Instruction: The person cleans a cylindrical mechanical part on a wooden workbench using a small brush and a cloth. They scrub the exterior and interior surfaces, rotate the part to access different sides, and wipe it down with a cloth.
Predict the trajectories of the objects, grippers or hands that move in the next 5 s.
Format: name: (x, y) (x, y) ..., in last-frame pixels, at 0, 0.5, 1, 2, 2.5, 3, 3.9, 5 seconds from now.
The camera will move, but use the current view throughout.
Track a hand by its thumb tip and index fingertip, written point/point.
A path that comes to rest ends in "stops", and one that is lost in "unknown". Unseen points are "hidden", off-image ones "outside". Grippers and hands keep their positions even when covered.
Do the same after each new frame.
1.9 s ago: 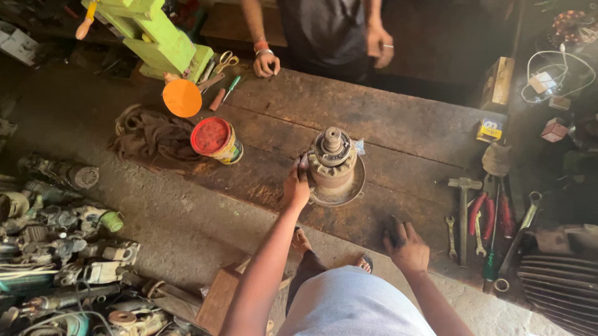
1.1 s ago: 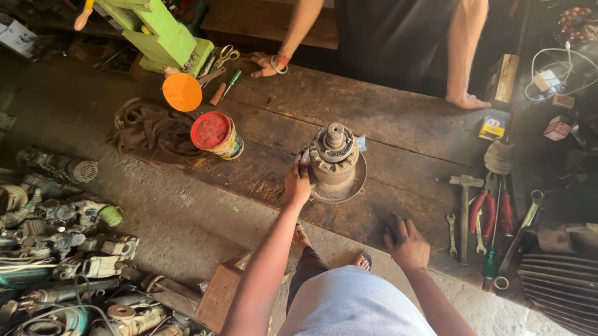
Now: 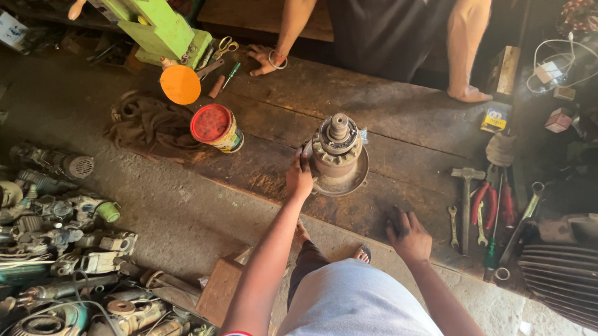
small flat metal scraper blade: (396, 222) (358, 199) (337, 193) (372, 165) (377, 163) (374, 163) (369, 160) (375, 172)
left hand: (304, 154)/(301, 146) (304, 155)/(301, 141) (305, 149)/(310, 142) (310, 144)/(312, 138) (310, 143)/(311, 136) (314, 141)/(317, 135) (314, 140)/(318, 133) (311, 146)/(312, 139)
right hand: (389, 224)/(396, 209) (366, 219)/(365, 194) (333, 200)/(330, 182) (377, 178)/(372, 160) (380, 173)/(377, 153) (377, 182)/(373, 162) (371, 174)/(365, 158) (376, 185)/(367, 175)

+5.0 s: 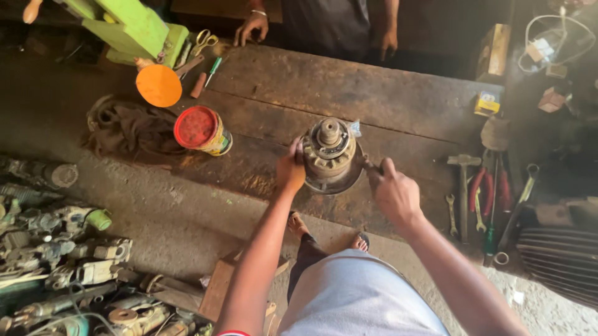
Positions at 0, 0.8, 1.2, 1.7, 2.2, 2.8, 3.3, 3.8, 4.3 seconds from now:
cylindrical metal motor rotor with round end plate: (331, 157) (333, 155) (337, 151) (332, 148) (337, 149) (343, 143) (346, 142) (347, 145) (348, 149)
small flat metal scraper blade: (369, 167) (339, 193) (337, 188) (370, 160) (358, 180) (346, 179) (320, 173) stops
left hand: (300, 144)/(301, 135) (296, 158)/(294, 147) (301, 159)/(293, 149) (298, 158)/(292, 148) (304, 158)/(295, 150) (338, 97)/(356, 101) (315, 125)/(321, 116) (315, 130)/(322, 122) (304, 208)/(312, 194)
right hand: (371, 180)/(361, 170) (347, 202)/(335, 192) (344, 202)/(336, 188) (375, 174)/(367, 155) (365, 196)/(357, 175) (352, 195)/(343, 171) (325, 189)/(319, 166) (322, 188)/(318, 169) (323, 187)/(317, 164)

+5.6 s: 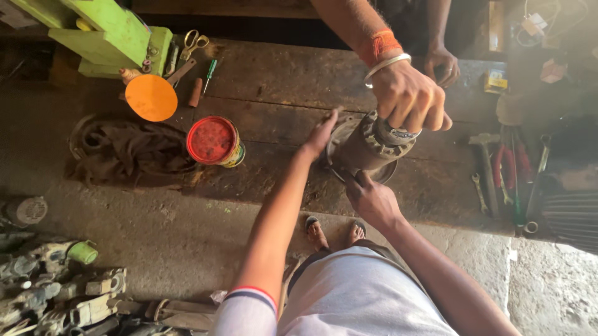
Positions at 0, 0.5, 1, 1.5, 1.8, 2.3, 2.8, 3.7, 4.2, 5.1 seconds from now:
small flat metal scraper blade: (348, 178) (355, 185) (369, 199) (359, 195) (354, 194) (354, 192) (358, 200) (357, 191) (359, 192) (407, 177)
left hand: (333, 110)/(343, 107) (295, 192)/(310, 185) (318, 134)/(318, 123) (324, 209)/(326, 196) (300, 142)/(302, 133) (327, 215)/(327, 206) (325, 109)/(329, 104) (320, 178)/(315, 164) (316, 128)/(319, 119) (315, 151)/(305, 138)
right hand: (349, 190)/(344, 173) (363, 198)/(351, 180) (375, 211)/(361, 192) (370, 207)/(353, 187) (366, 209)/(349, 189) (363, 201)/(346, 183) (364, 212)/(348, 194) (368, 206)/(353, 189) (366, 205)/(350, 188) (409, 193)/(402, 174)

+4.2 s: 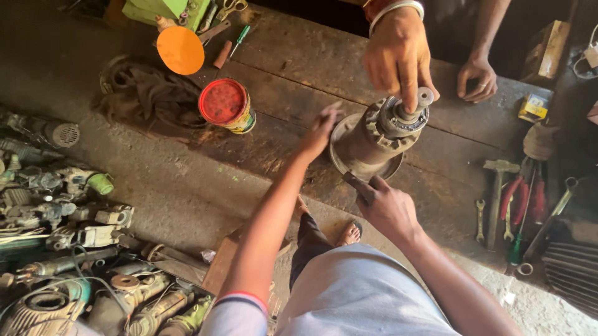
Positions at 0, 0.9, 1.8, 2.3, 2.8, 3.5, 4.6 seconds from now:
small flat metal scraper blade: (355, 182) (407, 179) (407, 168) (398, 177) (405, 170) (405, 163) (422, 151)
left hand: (331, 111)/(338, 104) (325, 134)/(319, 120) (354, 111)/(352, 91) (344, 113)/(344, 103) (336, 137)/(328, 125) (339, 134)/(334, 121) (342, 127)/(343, 111)
right hand: (358, 196)/(347, 176) (406, 195)/(404, 175) (405, 187)/(407, 166) (399, 197)/(399, 174) (403, 187)/(405, 167) (405, 180)/(407, 157) (426, 166)/(431, 148)

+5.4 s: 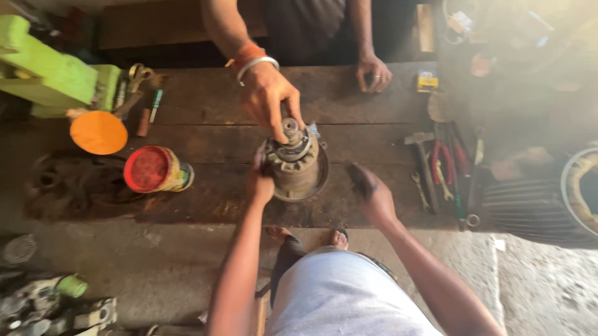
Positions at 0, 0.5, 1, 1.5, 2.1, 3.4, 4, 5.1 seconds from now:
small flat metal scraper blade: (353, 174) (372, 151) (335, 153) (336, 158) (334, 171) (302, 171) (310, 185) (301, 187)
left hand: (266, 160)/(266, 143) (278, 157)/(278, 141) (276, 159)/(273, 143) (275, 158)/(273, 141) (278, 157)/(274, 142) (280, 161)/(272, 147) stops
right hand: (354, 186)/(353, 164) (367, 174)/(374, 148) (358, 174)/(345, 151) (358, 173)/(339, 151) (354, 190)/(334, 164) (333, 204)/(309, 179) (330, 213)/(310, 180) (324, 209)/(300, 186)

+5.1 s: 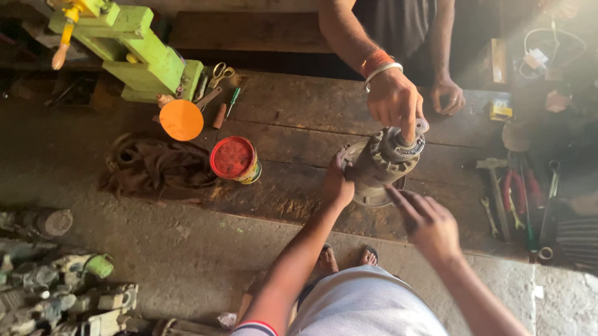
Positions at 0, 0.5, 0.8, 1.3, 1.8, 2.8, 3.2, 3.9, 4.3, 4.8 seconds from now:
cylindrical metal motor rotor with round end plate: (384, 161) (388, 162) (383, 160) (383, 160) (383, 160) (378, 151) (373, 148) (381, 149) (387, 150) (386, 151)
small flat metal scraper blade: (388, 189) (416, 193) (434, 219) hidden hidden hidden hidden hidden hidden hidden
small dark-handled brush: (202, 87) (202, 87) (202, 87) (202, 87) (196, 79) (439, 202) (449, 172) (442, 183) (431, 197) (414, 189)
left hand: (349, 164)/(342, 149) (343, 159)/(331, 147) (254, 137)/(250, 134) (217, 111)/(215, 107) (210, 90)/(200, 89) (340, 181)/(329, 173) (338, 182)/(332, 176) (334, 168)/(329, 158) (350, 171)/(327, 149) (349, 173)/(333, 154)
right hand: (408, 213)/(391, 187) (427, 208)/(425, 199) (431, 218)/(434, 207) (439, 229)/(452, 223) (419, 240)/(427, 236) (411, 210)/(414, 196) (422, 179)/(422, 166) (418, 185)/(417, 178) (416, 195)/(415, 184) (409, 196)/(407, 187)

